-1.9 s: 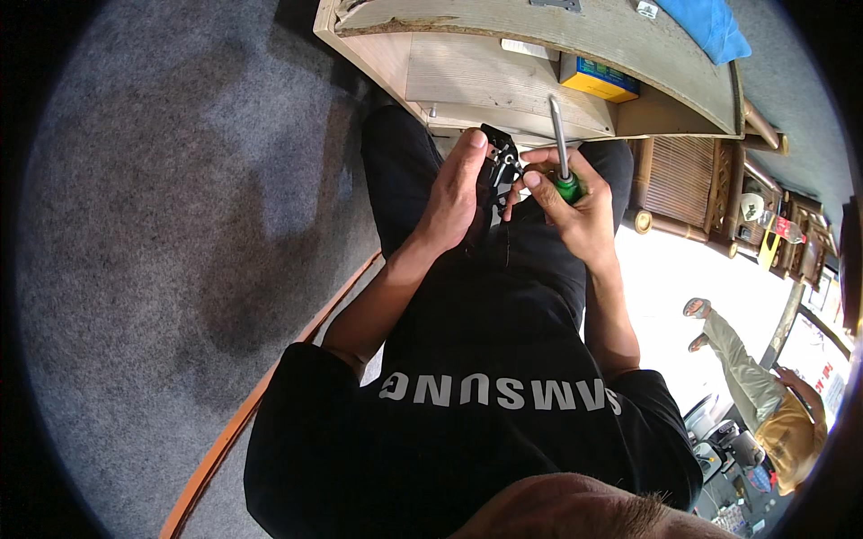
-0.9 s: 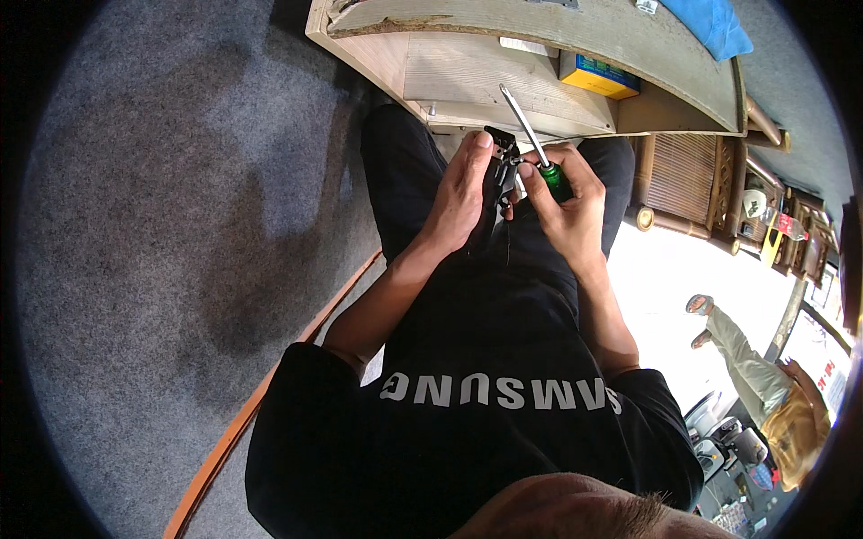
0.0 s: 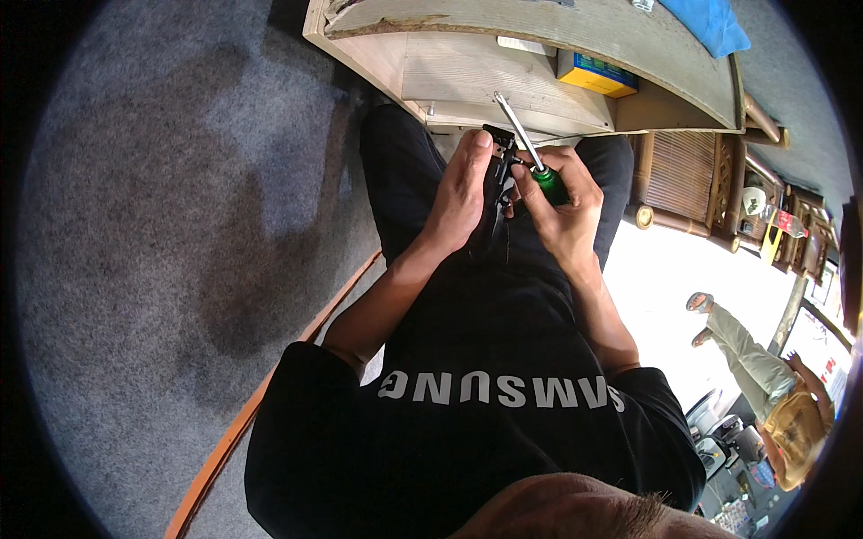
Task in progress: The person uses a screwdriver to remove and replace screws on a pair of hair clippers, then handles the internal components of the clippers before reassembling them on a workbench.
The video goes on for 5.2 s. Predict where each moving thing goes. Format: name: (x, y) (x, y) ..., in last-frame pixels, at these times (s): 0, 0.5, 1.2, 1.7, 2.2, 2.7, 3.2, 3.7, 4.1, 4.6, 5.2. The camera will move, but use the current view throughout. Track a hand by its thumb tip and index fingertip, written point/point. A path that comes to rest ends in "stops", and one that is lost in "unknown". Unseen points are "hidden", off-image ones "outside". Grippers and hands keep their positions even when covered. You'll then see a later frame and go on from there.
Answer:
black hair clipper body: (492, 189) (493, 187) (498, 185) (501, 187) (494, 191) (456, 174) (457, 173) (454, 159) stops
green-handled screwdriver: (539, 167) (548, 171) (549, 167) (541, 155) (535, 156) (559, 189) (559, 190) (558, 192) (564, 179) (560, 181) (561, 170)
left hand: (476, 135)/(509, 152) (486, 141)/(501, 145) (498, 151)/(508, 152) (500, 149)/(520, 156) (514, 171)/(520, 158) (466, 131)/(482, 130) (470, 130)/(482, 128) (480, 141)/(472, 124) (479, 140)/(469, 122) (474, 131)/(466, 117) (454, 120)/(462, 122)
right hand: (516, 174)/(526, 161) (517, 180)/(527, 174) (516, 186)/(526, 184) (519, 187)/(527, 165) (507, 189)/(519, 164) (559, 210)/(555, 179) (558, 209)/(553, 177) (560, 213)/(559, 185) (567, 207)/(588, 184) (567, 209)/(586, 187) (582, 198)/(599, 174)

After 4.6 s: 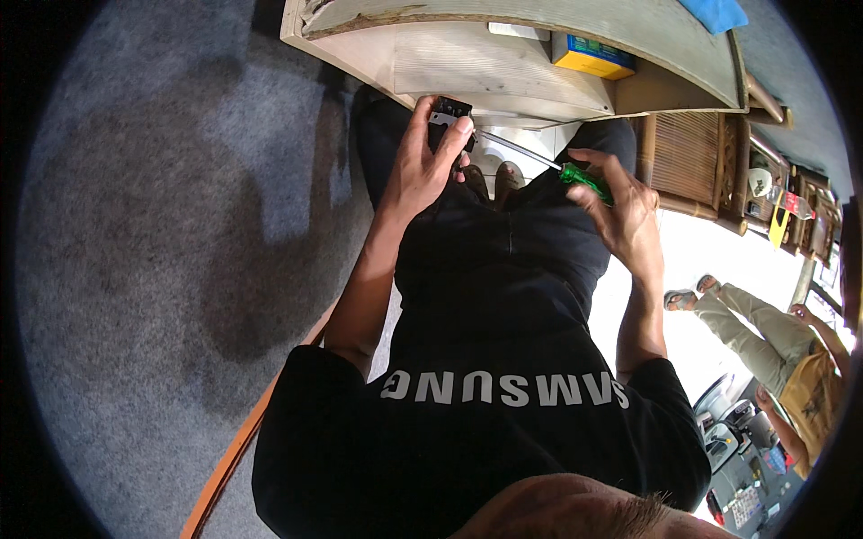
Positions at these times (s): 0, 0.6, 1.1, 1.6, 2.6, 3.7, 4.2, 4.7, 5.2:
black hair clipper body: (448, 151) (448, 156) (453, 154) (457, 147) outside stops
green-handled screwdriver: (558, 167) (559, 156) (567, 157) (589, 150) outside outside stops
left hand: (466, 121)/(459, 107) (445, 111)/(454, 112) (453, 112)/(460, 113) (452, 104)/(466, 105) outside outside outside outside outside
right hand: (567, 197)/(586, 173) (582, 184)/(599, 158) (585, 185)/(599, 165) (638, 173)/(641, 158) (728, 2)/outside (710, 14)/(702, 13) (717, 13)/(710, 14) (715, 10)/(712, 12) (709, 11)/(709, 14)

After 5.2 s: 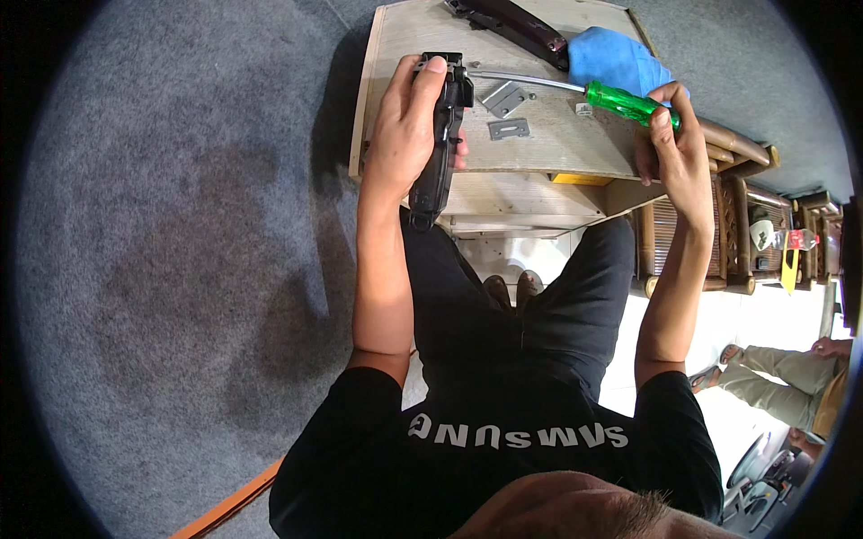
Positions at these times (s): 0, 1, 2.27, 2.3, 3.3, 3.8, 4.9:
right hand: (639, 114)/(645, 112) (645, 111)/(641, 120) (630, 122)/(637, 121) (630, 121)/(636, 122) (642, 113)/(647, 115) (637, 120)/(643, 113) (631, 124)/(639, 129)

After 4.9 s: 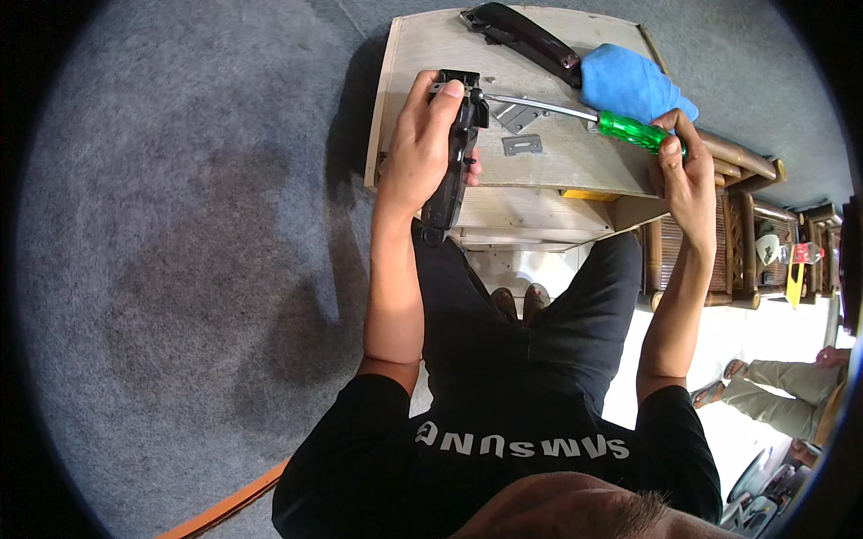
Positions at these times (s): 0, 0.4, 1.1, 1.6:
right hand: (641, 140)/(649, 145) (638, 128)/(649, 128) (652, 130)/(661, 131) (648, 137)/(652, 148)

